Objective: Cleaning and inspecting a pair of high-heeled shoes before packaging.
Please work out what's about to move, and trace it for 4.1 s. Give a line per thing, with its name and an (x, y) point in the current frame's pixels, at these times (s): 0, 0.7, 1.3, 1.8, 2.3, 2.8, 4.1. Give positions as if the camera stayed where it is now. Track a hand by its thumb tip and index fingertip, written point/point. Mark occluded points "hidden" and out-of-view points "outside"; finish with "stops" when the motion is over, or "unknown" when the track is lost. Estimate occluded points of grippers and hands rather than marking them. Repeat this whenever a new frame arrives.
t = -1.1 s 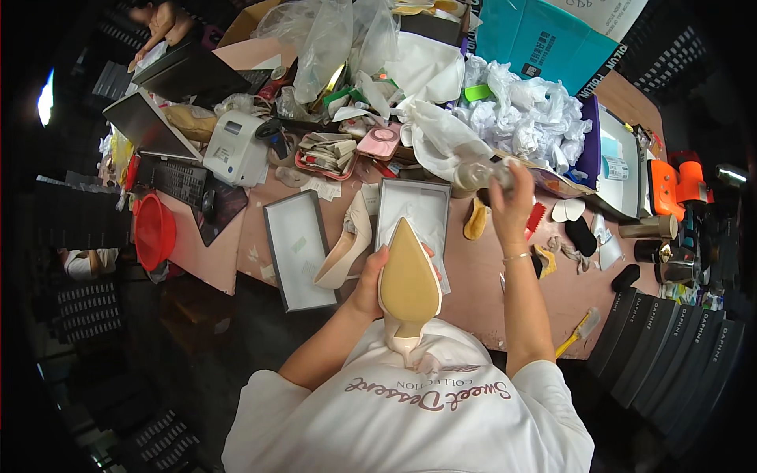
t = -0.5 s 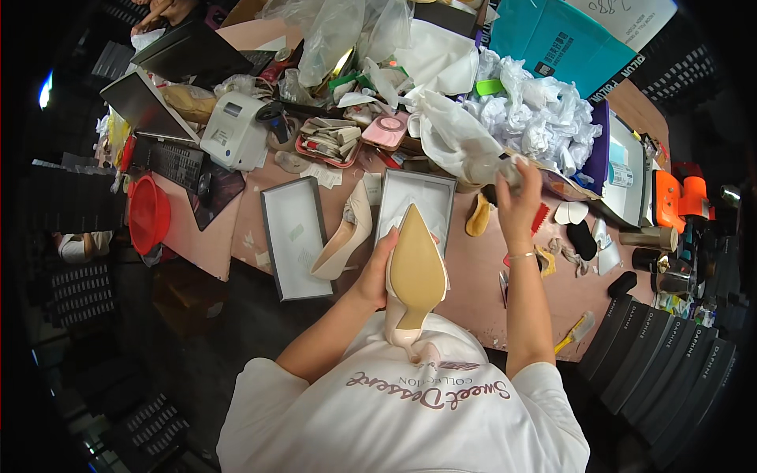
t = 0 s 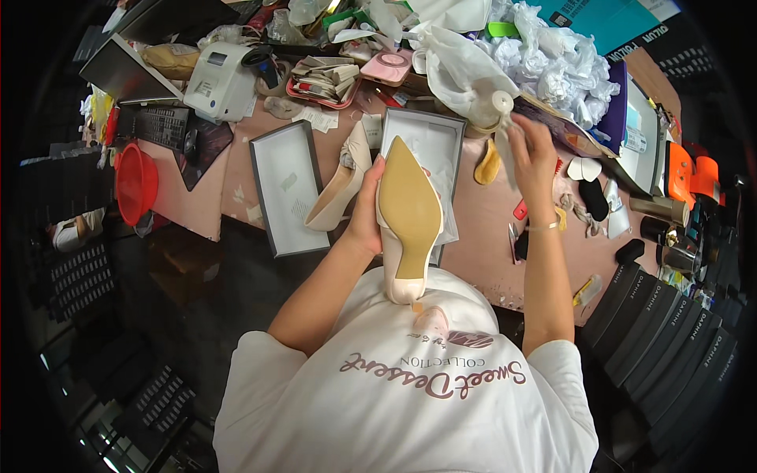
cream high-heeled shoe: (408, 219) (428, 231) (425, 230) (442, 243) (435, 245) (435, 246) (434, 258)
white cleaning cloth: (506, 148) (477, 275) (471, 283) (469, 294) (419, 315) (480, 290) (452, 294)
left hand: (374, 155)/(423, 171) (409, 157)/(448, 182) (415, 154)/(458, 186) (445, 166)/(481, 198) (438, 170)/(462, 192) (435, 172)/(463, 197) (421, 208)/(465, 227)
right hand: (508, 132)/(511, 120) (479, 260)/(481, 252) (472, 272)/(476, 266) (470, 293)/(477, 284) (432, 339)/(419, 326) (479, 306)/(486, 298) (452, 285)/(459, 276)

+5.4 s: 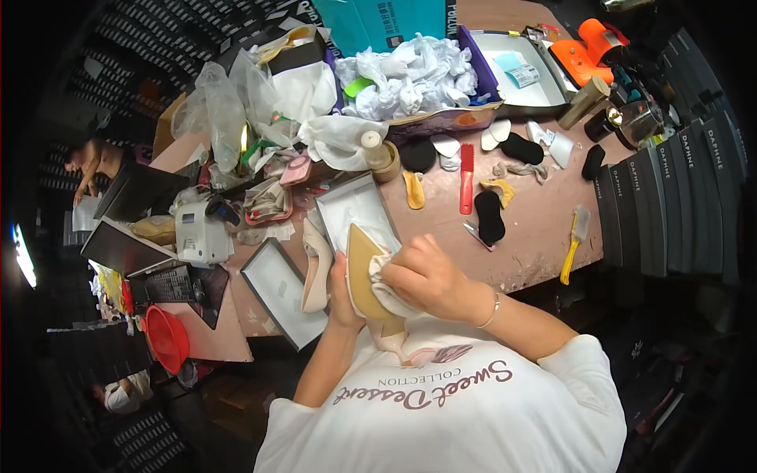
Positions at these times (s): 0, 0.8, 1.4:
white cleaning cloth: (386, 284) (371, 309) (389, 305)
right hand: (401, 302)/(393, 289) (381, 308)/(378, 297) (399, 304)/(389, 291)

